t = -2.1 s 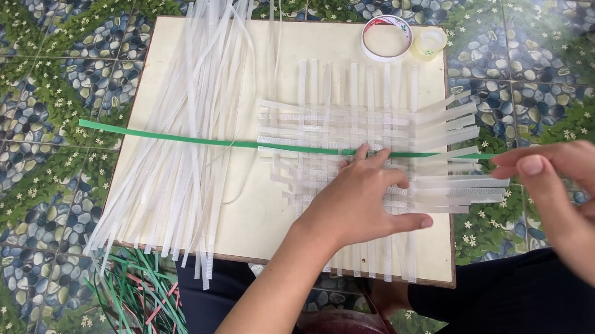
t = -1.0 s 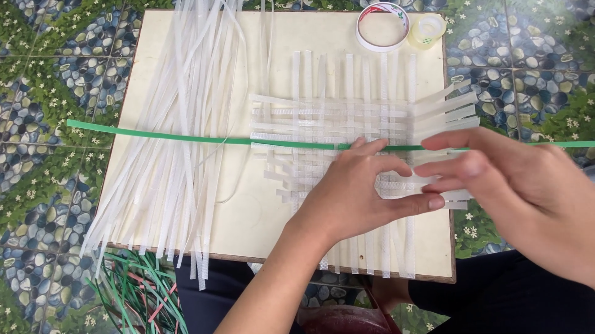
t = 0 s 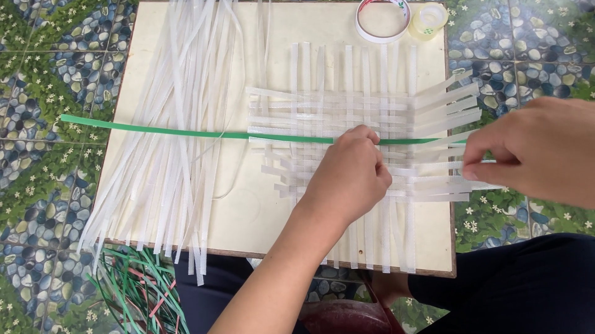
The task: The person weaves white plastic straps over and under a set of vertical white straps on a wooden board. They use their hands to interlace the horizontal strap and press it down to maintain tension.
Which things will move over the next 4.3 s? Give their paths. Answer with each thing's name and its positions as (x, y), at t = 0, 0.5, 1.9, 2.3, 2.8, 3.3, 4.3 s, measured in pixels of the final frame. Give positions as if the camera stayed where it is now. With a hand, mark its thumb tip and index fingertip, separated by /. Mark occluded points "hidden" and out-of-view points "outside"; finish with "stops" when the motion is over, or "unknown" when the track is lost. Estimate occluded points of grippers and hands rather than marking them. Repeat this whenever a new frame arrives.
left hand: (375, 168)/(368, 191) (364, 170)/(372, 181) (382, 161)/(373, 168) (369, 166)/(377, 169) (384, 171)/(377, 171) (389, 172)/(376, 167) (390, 132)/(384, 129)
right hand: (466, 165)/(476, 177) (470, 158)/(436, 160) (494, 175)/(406, 175) (499, 166)/(418, 174) (503, 171)/(415, 177) (503, 173)/(416, 180) (592, 188)/(537, 163)

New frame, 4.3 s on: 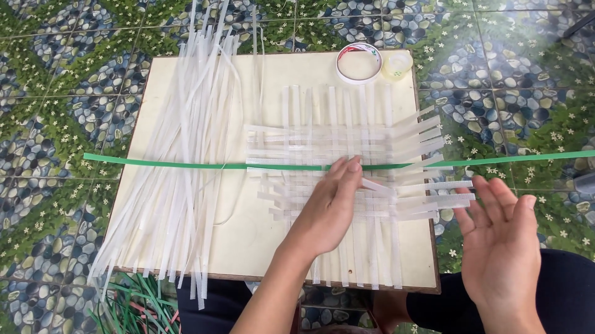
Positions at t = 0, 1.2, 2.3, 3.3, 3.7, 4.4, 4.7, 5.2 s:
white plastic strap: (423, 189) (423, 189) (423, 189) (414, 188) (410, 190) (406, 190) (408, 195) (392, 198)
left hand: (356, 161)/(360, 157) (387, 204)/(395, 213) (377, 214)/(392, 204) (359, 220)/(392, 181) (367, 217)/(392, 182) (388, 205)/(389, 200) (376, 208)/(395, 183) (416, 225)/(384, 215)
right hand: (534, 202)/(492, 183) (500, 224)/(446, 175) (401, 240)/(434, 245) (414, 206)/(415, 194) (403, 210)/(412, 191) (416, 199)/(414, 193) (417, 198)/(415, 193) (418, 206)/(398, 194)

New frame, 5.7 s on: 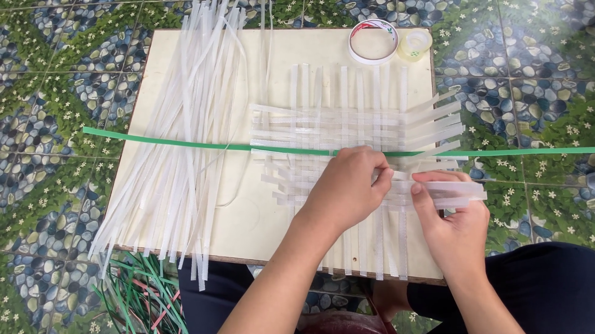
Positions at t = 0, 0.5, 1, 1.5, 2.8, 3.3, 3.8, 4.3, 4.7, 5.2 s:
left hand: (389, 170)/(384, 183) (368, 172)/(373, 175) (372, 174)/(369, 175) (375, 169)/(381, 169) (387, 173)/(391, 168) (405, 174)/(387, 168) (393, 143)/(402, 166) (398, 192)/(400, 165) (399, 192)/(402, 163) (389, 189)/(396, 162)
right hand: (416, 185)/(413, 185) (398, 195)/(405, 180) (407, 194)/(402, 185) (398, 197)/(406, 177) (424, 181)/(414, 181) (435, 205)/(432, 200) (406, 224)/(434, 213) (412, 219)/(434, 215) (417, 220)/(431, 197) (412, 214)/(438, 181)

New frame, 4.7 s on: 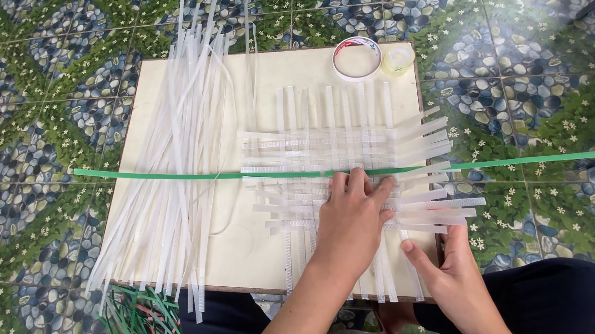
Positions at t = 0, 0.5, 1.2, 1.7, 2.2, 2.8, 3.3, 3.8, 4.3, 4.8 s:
left hand: (390, 214)/(390, 183) (379, 212)/(384, 183) (373, 214)/(380, 182) (394, 239)/(381, 192) (393, 238)/(383, 192) (394, 245)/(375, 191) (387, 240)/(379, 182) (389, 244)/(380, 182) (390, 244)/(381, 186) (390, 217)/(371, 161)
right hand: (409, 242)/(423, 215) (403, 238)/(428, 200) (401, 242)/(428, 192) (401, 241)/(432, 190) (400, 239)/(413, 203) (401, 241)/(431, 190) (401, 240)/(442, 194) (400, 243)/(435, 195) (401, 247)/(432, 192) (393, 247)/(443, 195)

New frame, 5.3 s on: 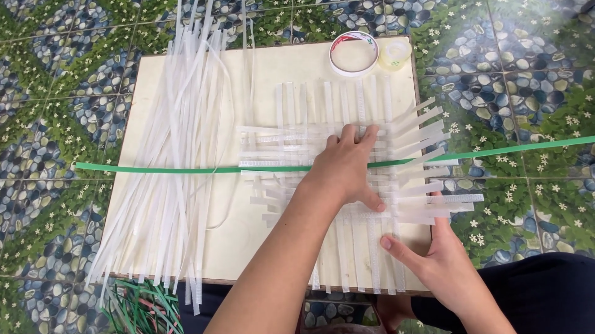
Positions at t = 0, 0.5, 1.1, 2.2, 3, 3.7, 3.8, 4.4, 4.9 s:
left hand: (382, 213)/(374, 127) (384, 215)/(375, 130) (378, 228)/(370, 152) (374, 230)/(365, 152) (376, 235)/(363, 147) (387, 227)/(366, 152) (387, 225)/(366, 149) (387, 223)/(363, 158) (377, 218)/(361, 191)
right hand: (385, 236)/(434, 183) (383, 240)/(426, 181) (387, 247)/(434, 184) (385, 247)/(424, 186) (387, 258)/(424, 182) (385, 259)/(429, 184) (385, 258)/(429, 185) (428, 221)/(446, 183) (428, 213)/(422, 205)

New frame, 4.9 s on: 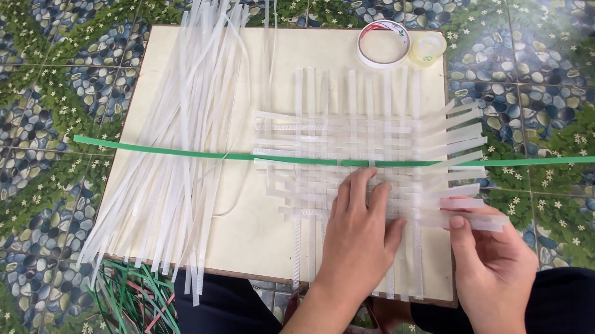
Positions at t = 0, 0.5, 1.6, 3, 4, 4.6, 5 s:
white plastic strap: (451, 220) (450, 218) (441, 217) (393, 211) (404, 216) (402, 215) (412, 224)
left hand: (400, 219)/(386, 189) (398, 217)/(385, 191) (415, 227)/(386, 186) (397, 209)/(389, 217) (383, 212)/(382, 218) (381, 185)/(390, 211) (416, 219)/(388, 216)
right hand: (458, 218)/(450, 209) (498, 219)/(473, 199) (451, 227)/(447, 225) (413, 233)/(449, 267) (416, 235)/(419, 221) (416, 240)/(448, 265) (421, 240)/(424, 234)

